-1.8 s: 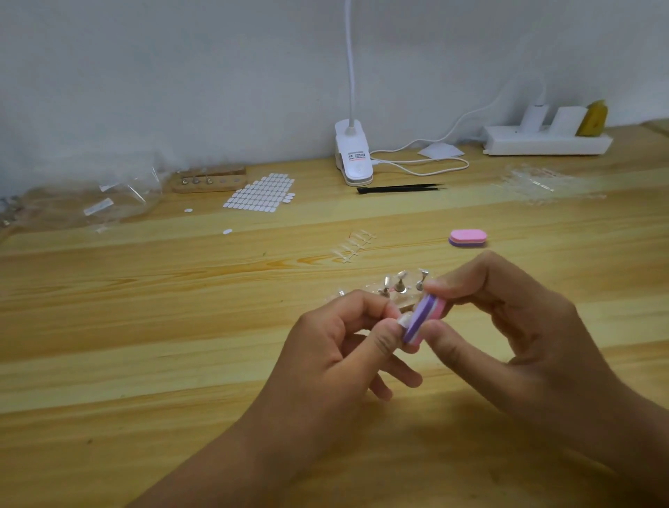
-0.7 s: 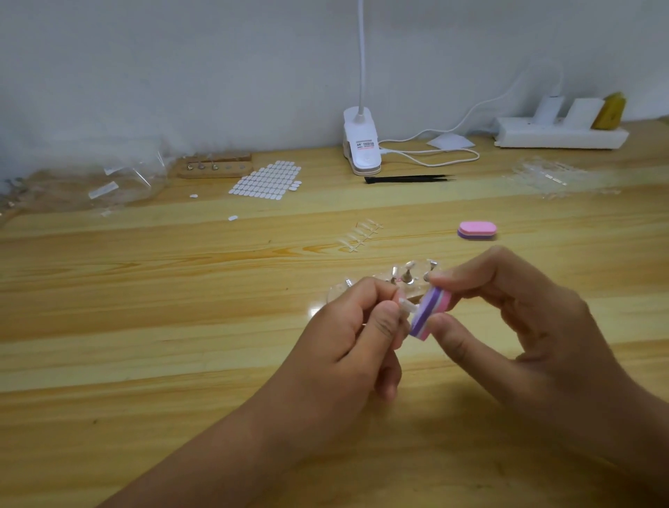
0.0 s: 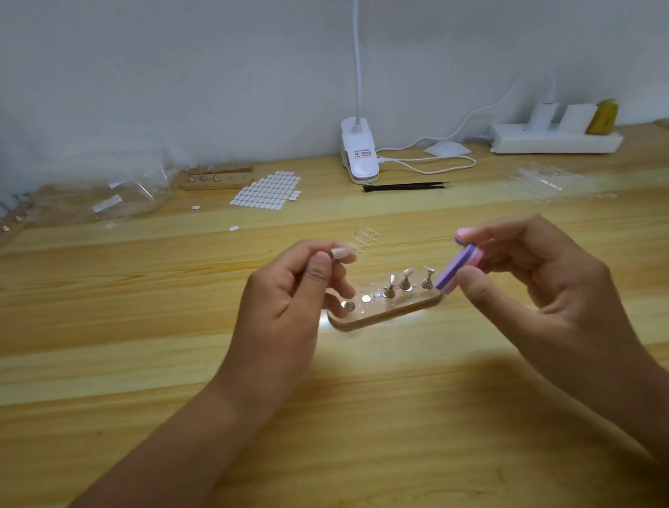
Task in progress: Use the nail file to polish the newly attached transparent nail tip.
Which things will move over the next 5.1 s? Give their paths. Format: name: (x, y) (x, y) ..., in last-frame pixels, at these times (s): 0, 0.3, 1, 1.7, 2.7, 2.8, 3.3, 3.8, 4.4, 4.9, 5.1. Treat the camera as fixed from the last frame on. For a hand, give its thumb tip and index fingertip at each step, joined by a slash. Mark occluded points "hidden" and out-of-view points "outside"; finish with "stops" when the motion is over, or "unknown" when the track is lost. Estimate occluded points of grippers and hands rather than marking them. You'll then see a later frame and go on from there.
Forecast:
pink and purple nail buffer: (458, 268) (451, 276) (448, 281) (444, 282) (441, 303) (442, 297) (438, 308) (430, 329) (444, 308) (437, 311) (435, 315)
clear nail tip on metal stand: (340, 255) (346, 256) (372, 293) (364, 286) stops
clear nail tip on metal stand: (390, 287) (390, 287) (390, 287) (390, 287) (414, 312) (415, 306) (416, 302) (415, 311) (415, 312) (411, 309) (414, 307)
left hand: (326, 252)/(357, 257) (340, 255)/(360, 265) (374, 285)/(383, 286) (371, 285)/(371, 283) (413, 322)/(426, 310) (415, 319)/(427, 308) (413, 316)/(426, 308) (418, 321)/(430, 315) (413, 323)/(427, 319) (408, 322)/(422, 316) (409, 321)/(423, 312)
right hand: (467, 271)/(460, 237) (455, 281)/(454, 249) (447, 289)/(449, 256) (437, 283)/(447, 261) (453, 307)/(437, 272) (454, 301)/(441, 266) (442, 319)/(441, 294) (432, 328)/(431, 304) (443, 319)/(437, 294) (439, 319)/(441, 297) (435, 322)/(437, 297)

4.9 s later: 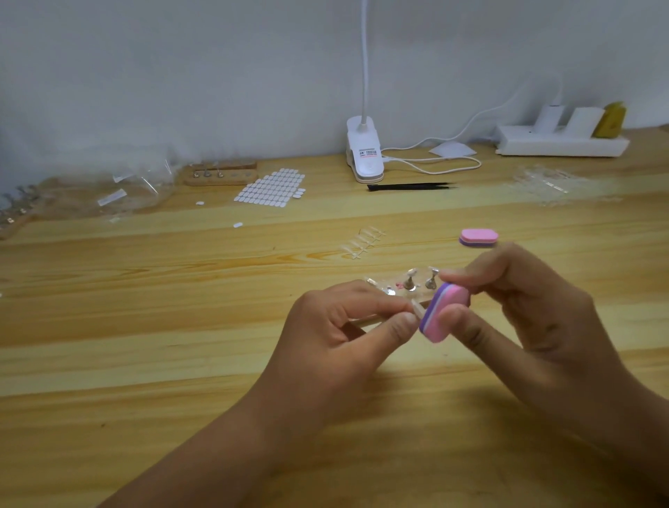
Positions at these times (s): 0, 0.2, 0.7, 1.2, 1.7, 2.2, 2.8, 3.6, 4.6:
pink and purple nail buffer: (443, 311) (441, 315) (451, 313) (436, 333) (475, 286) (462, 307) (457, 303) (462, 281) (433, 339)
clear nail tip on metal stand: (417, 309) (419, 306) (424, 311) (424, 315) (424, 316) (429, 336) (425, 335) (417, 303) (425, 314)
left hand: (413, 321)/(428, 316) (414, 321)/(428, 311) (414, 322)/(430, 310) (418, 323)/(431, 310) (415, 322)/(431, 319) (419, 333)/(439, 345) (416, 331)/(438, 350) (411, 305)/(428, 339) (418, 316)/(433, 352)
right hand: (445, 319)/(447, 297) (441, 321)/(442, 298) (459, 307)/(456, 290) (446, 316)/(442, 304) (507, 276)/(492, 267) (468, 295)/(459, 289) (467, 287)/(469, 286) (480, 274)/(479, 277) (464, 325)/(449, 316)

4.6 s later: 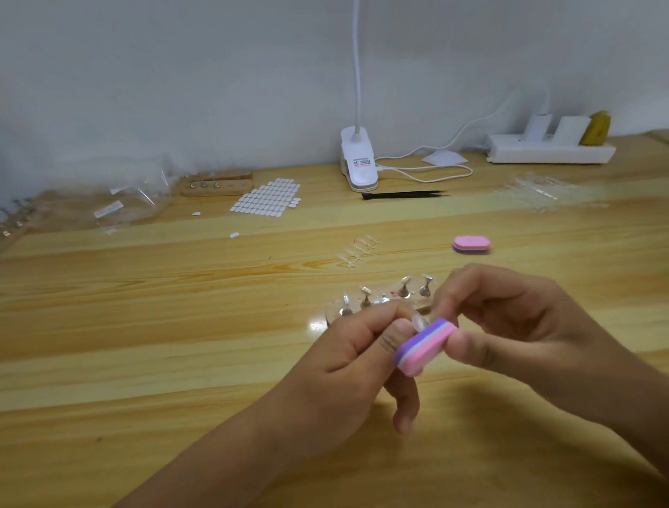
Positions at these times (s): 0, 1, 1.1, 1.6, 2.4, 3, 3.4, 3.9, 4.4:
pink and purple nail buffer: (425, 347) (431, 322) (422, 334) (462, 256) (432, 319) (421, 338) (438, 314) (440, 307) (430, 323)
clear nail tip on metal stand: (418, 322) (414, 319) (412, 317) (402, 308) (410, 322) (413, 316) stops
left hand: (411, 324)/(426, 359) (407, 317)/(430, 354) (411, 317)/(432, 355) (404, 313)/(417, 342) (411, 326)/(427, 338) (409, 319)/(430, 339) (408, 319)/(422, 341) (406, 315)/(421, 336) (406, 313)/(430, 332)
right hand: (455, 332)/(441, 324) (450, 307)/(438, 303) (447, 319)/(433, 310) (504, 268)/(482, 251) (450, 306)/(441, 304) (445, 321)/(433, 307) (447, 304)/(441, 296) (444, 303)/(442, 286) (449, 317)/(435, 294)

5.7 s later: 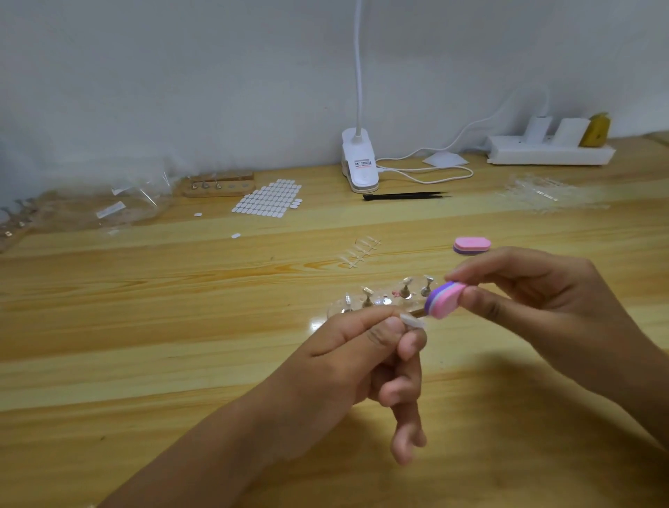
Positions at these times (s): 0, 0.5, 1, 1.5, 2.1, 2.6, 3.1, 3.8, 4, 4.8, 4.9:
pink and purple nail buffer: (445, 300) (433, 331) (447, 321) (447, 301) (443, 301) (434, 340) (422, 331) (420, 334) (436, 311) (440, 328) (446, 302)
clear nail tip on metal stand: (411, 322) (411, 324) (414, 327) (412, 325) (410, 322) (413, 329) (408, 308) (405, 314) (404, 316) (414, 329) (415, 328)
left hand: (409, 319)/(408, 360) (412, 321)/(414, 362) (417, 324)/(416, 367) (414, 322)/(403, 358) (412, 319)/(402, 357) (416, 326)/(411, 364) (400, 315)/(410, 336) (407, 318)/(422, 349) (397, 310)/(410, 352) (418, 328)/(409, 367) (415, 326)/(406, 365)
right hand: (466, 299)/(453, 282) (448, 317)/(432, 307) (471, 311)/(448, 297) (470, 298)/(452, 282) (461, 298)/(451, 293) (448, 328)/(437, 317) (447, 328)/(431, 318) (444, 321)/(431, 309) (455, 305)/(446, 298) (451, 314)/(440, 311) (466, 299)/(457, 294)

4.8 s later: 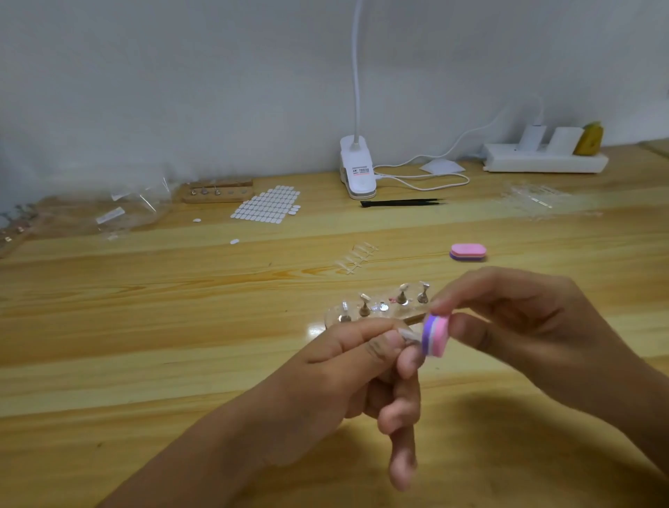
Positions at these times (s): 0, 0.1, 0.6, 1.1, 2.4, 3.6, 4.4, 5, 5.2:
pink and purple nail buffer: (435, 335) (442, 309) (433, 325) (432, 311) (438, 301) (434, 314) (425, 354) (433, 342) (458, 296)
left hand: (413, 335)/(404, 374) (411, 333)/(401, 372) (406, 339)/(412, 356) (409, 343)/(420, 350) (402, 339)/(416, 330) (398, 326)/(420, 347) (413, 332)/(420, 376) (416, 333)/(420, 382) (416, 329)/(413, 379)
right hand: (446, 321)/(435, 318) (461, 306)/(452, 301) (464, 309)/(437, 305) (450, 291)/(436, 292) (468, 290)/(446, 283) (455, 301)/(448, 301) (458, 319)/(442, 315) (468, 313)/(444, 307) (489, 283)/(470, 279)

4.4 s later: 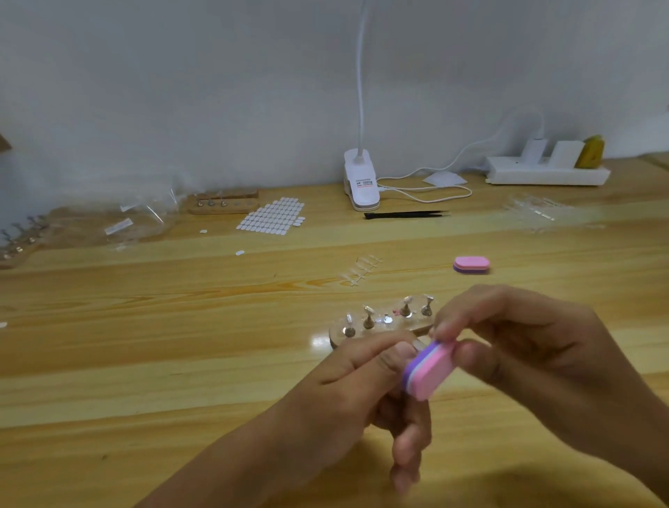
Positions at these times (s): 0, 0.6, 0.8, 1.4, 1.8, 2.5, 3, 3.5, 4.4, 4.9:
pink and purple nail buffer: (430, 369) (438, 357) (461, 311) (449, 319) (438, 343) (443, 316) (457, 288) (458, 289) (448, 335) (441, 342)
clear nail tip on metal stand: (418, 345) (422, 349) (423, 351) (418, 349) (398, 328) (370, 299) (391, 303) (391, 311) (396, 316) (396, 316)
clear nail tip on metal stand: (406, 307) (406, 307) (406, 307) (406, 307) (406, 307) (406, 307) (406, 307) (406, 307) (424, 327) (417, 343)
left hand: (418, 346)/(425, 390) (421, 348)/(425, 397) (421, 344)/(418, 394) (421, 342)/(436, 391) (418, 343)/(425, 395) (378, 303)/(383, 323) (398, 304)/(400, 313) (404, 313)/(401, 297) (449, 352)/(451, 343) (423, 360)/(431, 353)
right hand: (462, 334)/(446, 330) (472, 329)/(448, 322) (493, 298)/(473, 294) (480, 303)/(466, 304) (473, 325)/(458, 318) (474, 313)/(461, 302) (484, 286)/(469, 274) (483, 285)/(471, 271) (469, 313)/(443, 318) (457, 324)/(446, 324)

